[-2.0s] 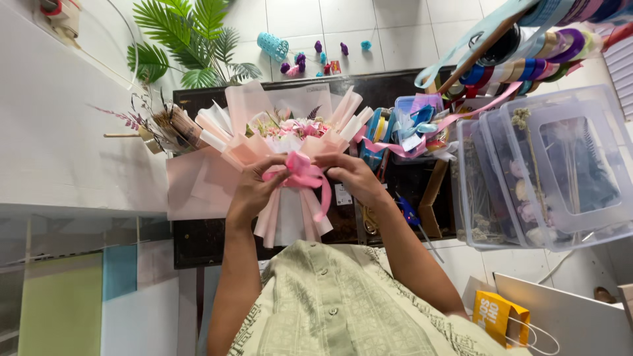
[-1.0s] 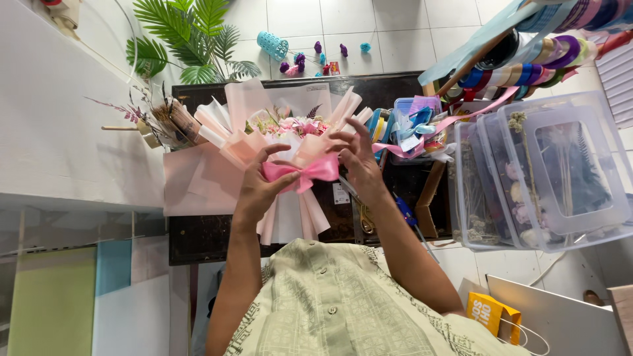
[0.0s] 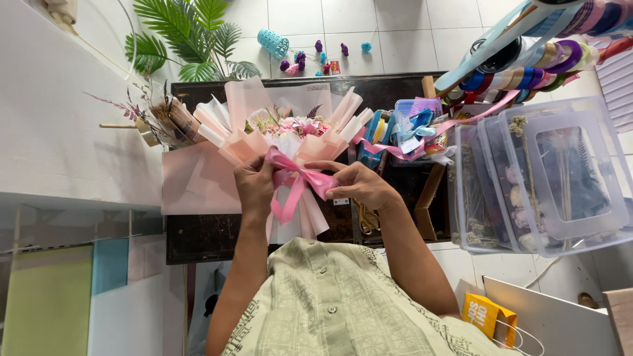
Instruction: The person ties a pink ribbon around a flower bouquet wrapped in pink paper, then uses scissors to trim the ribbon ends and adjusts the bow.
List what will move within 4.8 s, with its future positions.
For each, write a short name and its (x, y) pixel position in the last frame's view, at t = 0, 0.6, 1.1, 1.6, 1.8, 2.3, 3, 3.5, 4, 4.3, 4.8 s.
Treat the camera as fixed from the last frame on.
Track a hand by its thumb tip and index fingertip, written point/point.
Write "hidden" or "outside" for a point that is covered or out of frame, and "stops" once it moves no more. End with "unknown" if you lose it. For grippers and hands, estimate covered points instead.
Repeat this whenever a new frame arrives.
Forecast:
pink satin ribbon bow: (300, 175) (311, 173) (307, 176) (322, 178) (329, 177) (333, 172) (340, 186) (325, 181) (319, 189) (324, 187) (309, 166)
left hand: (273, 151)/(280, 158) (287, 161)/(291, 133) (281, 151)/(296, 159) (294, 160)/(313, 162) (304, 159)/(323, 158) (306, 162)/(323, 156) (316, 176)/(322, 156) (322, 185)/(320, 181) (313, 194)/(314, 187) (318, 190)/(319, 184) (307, 169)/(305, 165)
right hand: (325, 198)/(327, 199) (339, 187)/(339, 187) (338, 198)/(339, 197) (344, 193)/(351, 196) (359, 194)/(362, 198) (367, 183)/(366, 187) (352, 193)/(356, 191) (348, 187)/(356, 182) (335, 202)/(337, 197) (340, 200)/(341, 194) (311, 173)/(313, 175)

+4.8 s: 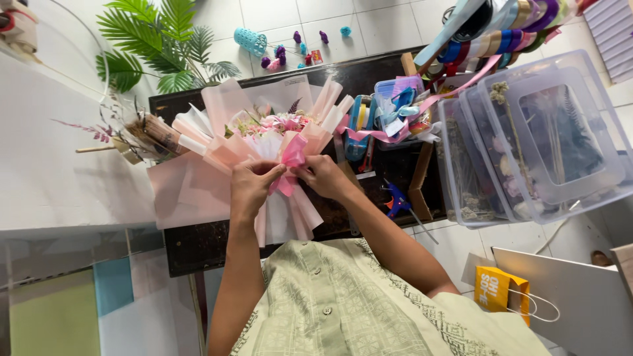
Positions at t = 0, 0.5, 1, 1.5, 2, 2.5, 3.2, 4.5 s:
pink satin ribbon bow: (289, 164) (279, 182) (279, 171) (274, 175) (297, 173) (291, 178) (279, 177) (260, 188)
left hand: (286, 167)/(284, 163) (277, 188)/(275, 183) (264, 182)/(247, 140) (240, 156)/(267, 164) (272, 160)/(282, 168) (269, 157)/(261, 158) (269, 176)/(270, 154) (257, 189)/(237, 181)
right hand: (292, 171)/(294, 172) (295, 164)/(293, 128) (295, 182)/(292, 174) (302, 183)/(306, 186) (324, 180)/(328, 182) (315, 193)/(314, 193) (282, 178)/(287, 178) (268, 183)/(268, 185)

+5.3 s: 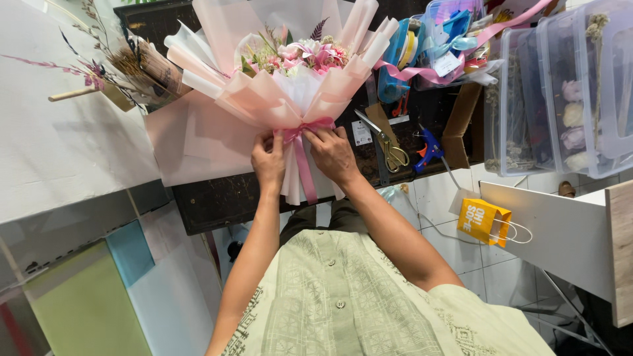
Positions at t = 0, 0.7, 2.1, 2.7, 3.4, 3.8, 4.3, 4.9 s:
pink satin ribbon bow: (301, 132) (299, 133) (303, 131) (303, 134) (303, 135) (346, 138) (360, 129) (369, 126)
left hand: (280, 130)/(275, 133) (281, 143)/(277, 149) (300, 129)/(270, 138) (301, 131)/(274, 141) (306, 135)/(276, 128) (352, 140)/(337, 134) (370, 139)/(346, 108) (380, 130)/(351, 102)
right hand: (313, 140)/(302, 130) (307, 140)/(302, 137) (324, 124)/(325, 109) (315, 158)/(321, 163) (374, 136)/(373, 144) (364, 144)/(365, 117) (375, 130)/(374, 113) (385, 134)/(388, 116)

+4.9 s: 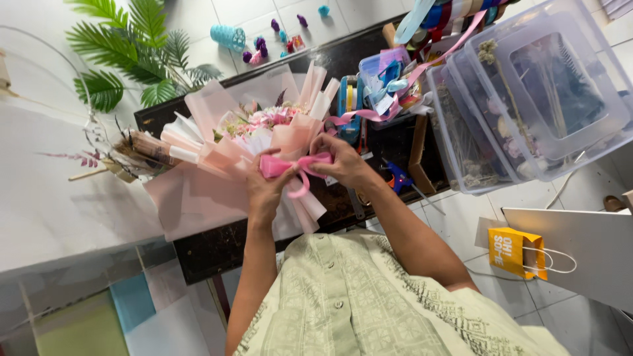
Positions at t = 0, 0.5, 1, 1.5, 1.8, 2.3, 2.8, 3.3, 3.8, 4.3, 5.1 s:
pink satin ribbon bow: (295, 165) (294, 177) (291, 182) (296, 177) (317, 175) (281, 139) (181, 176) (290, 170) (290, 175) (278, 167) (280, 159)
long pink ribbon strand: (407, 82) (407, 82) (407, 82) (395, 102) (387, 99) (388, 118) (364, 142) (362, 136) (363, 144) (371, 140) (364, 143)
left hand: (303, 166)/(280, 149) (299, 179)/(283, 159) (302, 183)/(283, 162) (300, 173)/(287, 167) (321, 165)/(317, 165) (276, 139)/(274, 136) (169, 184)/(173, 177) (283, 164)/(281, 168) (287, 170)/(282, 174) (277, 169)/(273, 168) (280, 164)/(278, 156)
right hand: (310, 170)/(309, 155) (304, 178)/(305, 168) (298, 186)/(296, 180) (360, 127)/(357, 108) (345, 128)/(349, 136) (345, 152)/(342, 149) (348, 159)/(342, 152) (304, 196)/(311, 179) (295, 184)/(293, 183) (315, 137)/(316, 136) (286, 159)/(284, 161)

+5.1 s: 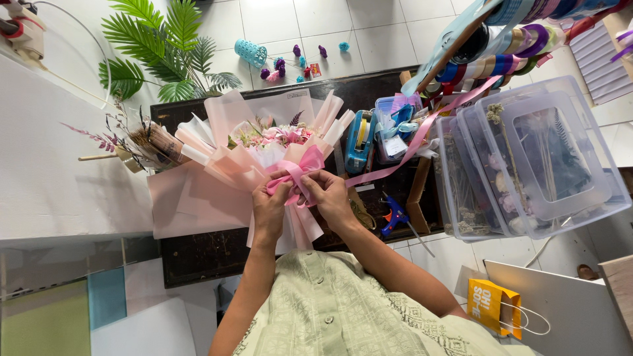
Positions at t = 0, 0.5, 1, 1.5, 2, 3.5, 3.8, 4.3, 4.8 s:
pink satin ribbon bow: (295, 176) (297, 184) (285, 177) (286, 176) (297, 183) (267, 173) (266, 175) (266, 173) (278, 176)
left hand: (293, 181)/(292, 173) (300, 176)/(300, 182) (284, 172)/(278, 175) (283, 173)/(280, 168) (305, 186)/(298, 175) (266, 174)/(262, 172) (266, 176)/(261, 174) (265, 171)/(257, 165) (280, 178)/(273, 169)
right hand: (301, 176)/(298, 178) (306, 179)/(304, 180) (292, 185)/(293, 187) (295, 186)/(296, 180) (298, 184)/(296, 175) (292, 206)/(297, 204) (293, 212)/(304, 210) (302, 187)/(298, 199) (283, 179)/(288, 195)

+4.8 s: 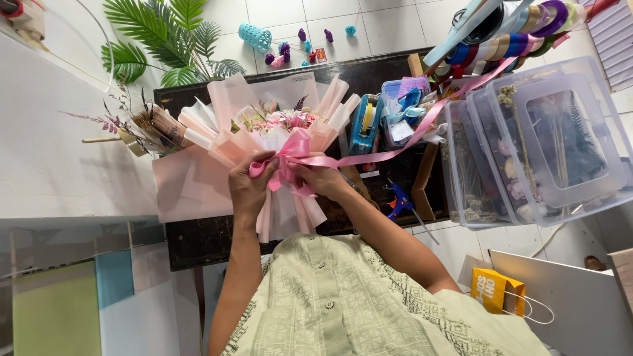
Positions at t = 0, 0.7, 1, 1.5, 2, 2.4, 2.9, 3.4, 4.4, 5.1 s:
pink satin ribbon bow: (281, 159) (278, 158) (280, 156) (285, 158) (281, 165) (255, 167) (265, 154) (284, 158) (287, 156) (288, 155)
long pink ribbon strand: (381, 156) (384, 158) (385, 158) (385, 157) (382, 155) (377, 148) (377, 148) (379, 147) (383, 144) (380, 142)
left hand: (283, 160)/(276, 152) (274, 154)/(267, 148) (282, 156)/(271, 149) (291, 156)/(280, 155) (284, 163)/(277, 153) (254, 167)/(244, 159) (264, 152)/(256, 149) (285, 153)/(281, 151) (286, 156)/(281, 154) (293, 154)/(287, 151)
right hand: (286, 163)/(291, 178) (302, 163)/(297, 175) (298, 157)/(293, 161) (289, 159)/(284, 164) (277, 165)/(269, 163) (296, 177)/(300, 174) (296, 192)/(281, 184) (284, 174)/(286, 169) (310, 162)/(304, 155) (294, 167)/(289, 146)

